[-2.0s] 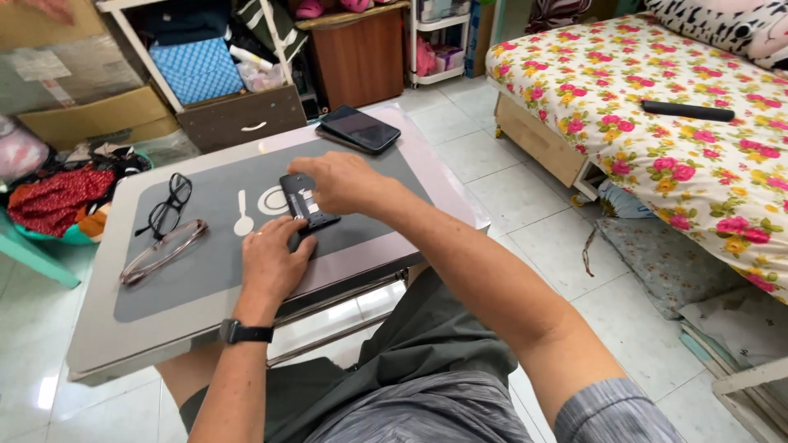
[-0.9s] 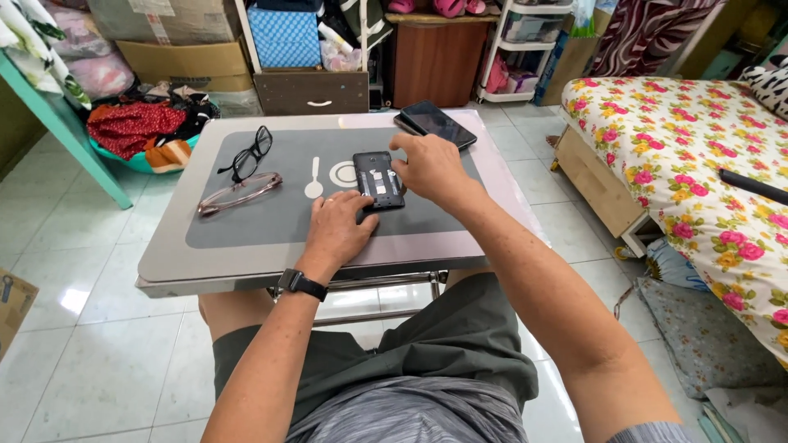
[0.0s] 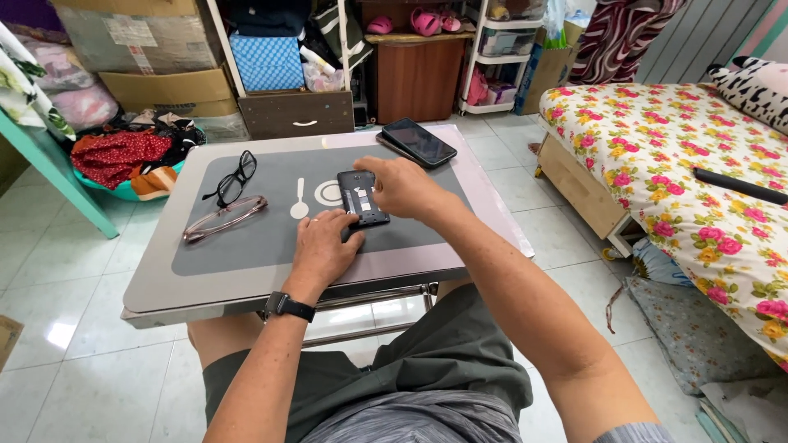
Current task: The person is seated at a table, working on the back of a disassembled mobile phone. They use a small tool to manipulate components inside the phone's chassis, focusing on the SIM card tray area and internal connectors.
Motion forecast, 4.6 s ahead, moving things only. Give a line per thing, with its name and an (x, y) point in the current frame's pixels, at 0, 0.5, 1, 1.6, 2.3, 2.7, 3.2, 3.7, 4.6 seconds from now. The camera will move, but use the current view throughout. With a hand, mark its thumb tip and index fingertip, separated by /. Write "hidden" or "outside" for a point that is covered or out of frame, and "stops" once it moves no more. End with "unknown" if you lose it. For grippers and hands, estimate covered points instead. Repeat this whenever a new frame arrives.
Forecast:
right hand: (381, 187)/(354, 165) (379, 189)/(359, 168) (379, 180)/(371, 165) (381, 184)/(364, 161) (383, 181)/(360, 163) (382, 187)/(352, 168) (380, 181)/(368, 166) (378, 183)/(357, 168) (383, 178)/(376, 172)

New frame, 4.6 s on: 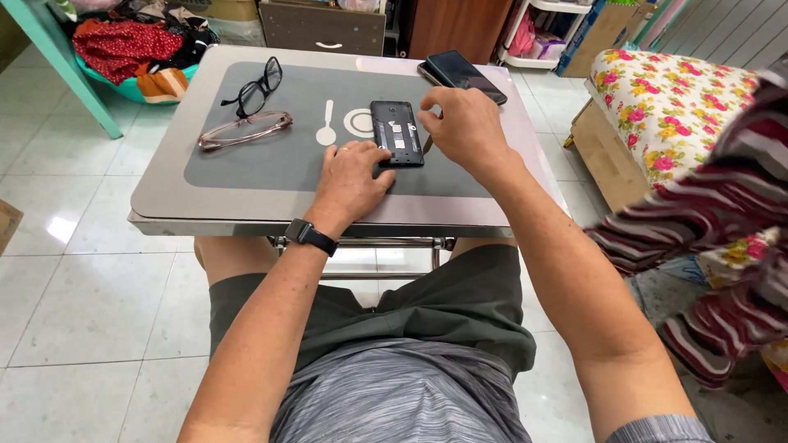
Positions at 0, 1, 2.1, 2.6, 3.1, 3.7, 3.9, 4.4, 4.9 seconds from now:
small brass-coloured precision screwdriver: (430, 140) (428, 143) (427, 143) (432, 135) (439, 153) (438, 90) (429, 99) stops
left hand: (394, 173)/(391, 156) (391, 172)/(392, 159) (392, 172)/(392, 160) (393, 176)/(390, 155) (394, 130)/(389, 109) (398, 126)/(395, 97) (396, 125)/(393, 96) (399, 120)/(395, 91) (400, 119)/(395, 96)
right hand: (429, 116)/(422, 107) (426, 118)/(414, 95) (431, 113)/(416, 97) (439, 118)/(415, 98) (441, 146)/(414, 117) (441, 80)/(427, 72) (440, 83)/(427, 82) (448, 80)/(433, 77) (448, 80)/(437, 79)

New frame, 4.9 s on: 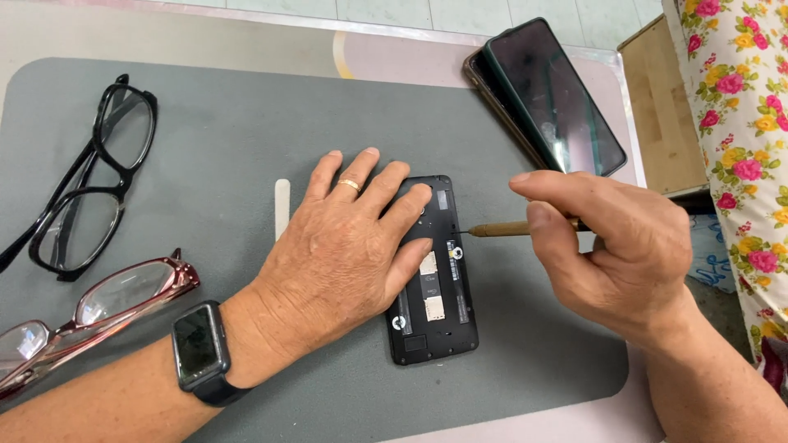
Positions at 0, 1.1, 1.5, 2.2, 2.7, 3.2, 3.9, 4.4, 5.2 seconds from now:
small brass-coloured precision screwdriver: (511, 229) (499, 226) (494, 229) (504, 225) (505, 223) (493, 227) (506, 223) (514, 220) (514, 218)
left hand: (426, 242)/(420, 194) (430, 247)/(426, 195) (427, 246)/(427, 195) (430, 247)/(427, 197) (431, 248)/(429, 197) (430, 246)/(430, 195) (426, 249)/(430, 192) (427, 245)/(427, 195) (397, 210)/(389, 174)
right hand: (547, 196)/(522, 186) (511, 223)/(462, 191) (513, 229)/(470, 197) (505, 222)/(480, 179) (516, 218)/(478, 186) (507, 213)/(483, 198) (499, 203)/(489, 183) (497, 211)/(480, 175) (521, 206)/(494, 167)

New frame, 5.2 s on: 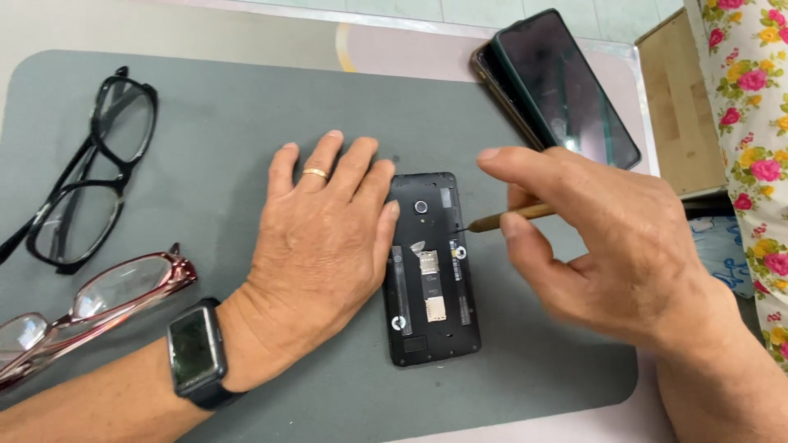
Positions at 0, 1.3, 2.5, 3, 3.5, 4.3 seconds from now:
small brass-coloured precision screwdriver: (512, 218) (496, 225) (511, 218) (508, 221) (477, 231) (478, 232)
left hand: (392, 207)/(384, 169) (392, 209)/(388, 169) (393, 213)/(391, 168) (394, 211)/(395, 168) (393, 213)/(397, 168) (415, 235)/(424, 186)
right hand: (520, 205)/(492, 164) (504, 212)/(474, 184) (488, 216)/(483, 173) (506, 213)/(490, 174) (484, 212)/(489, 188) (507, 223)/(462, 212)

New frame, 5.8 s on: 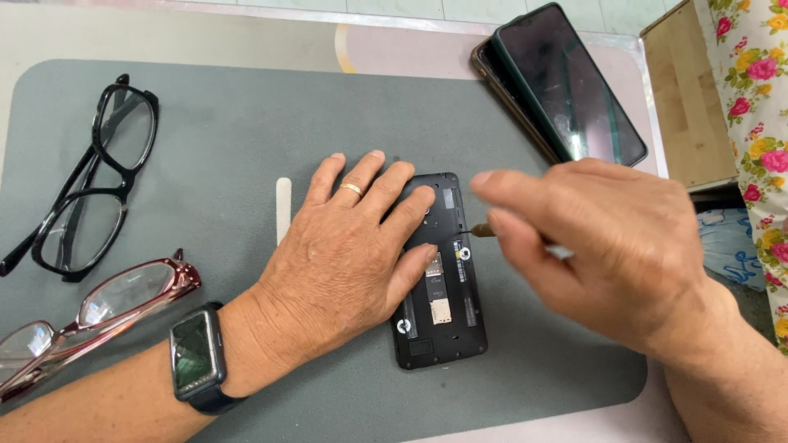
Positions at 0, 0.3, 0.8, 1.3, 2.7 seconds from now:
small brass-coloured precision screwdriver: (485, 230) (488, 229) (488, 234) (490, 231) (527, 229)
right hand: (503, 204)/(481, 183) (494, 212)/(477, 179) (510, 225)/(476, 198) (520, 222)/(471, 199) (482, 217)/(499, 197)

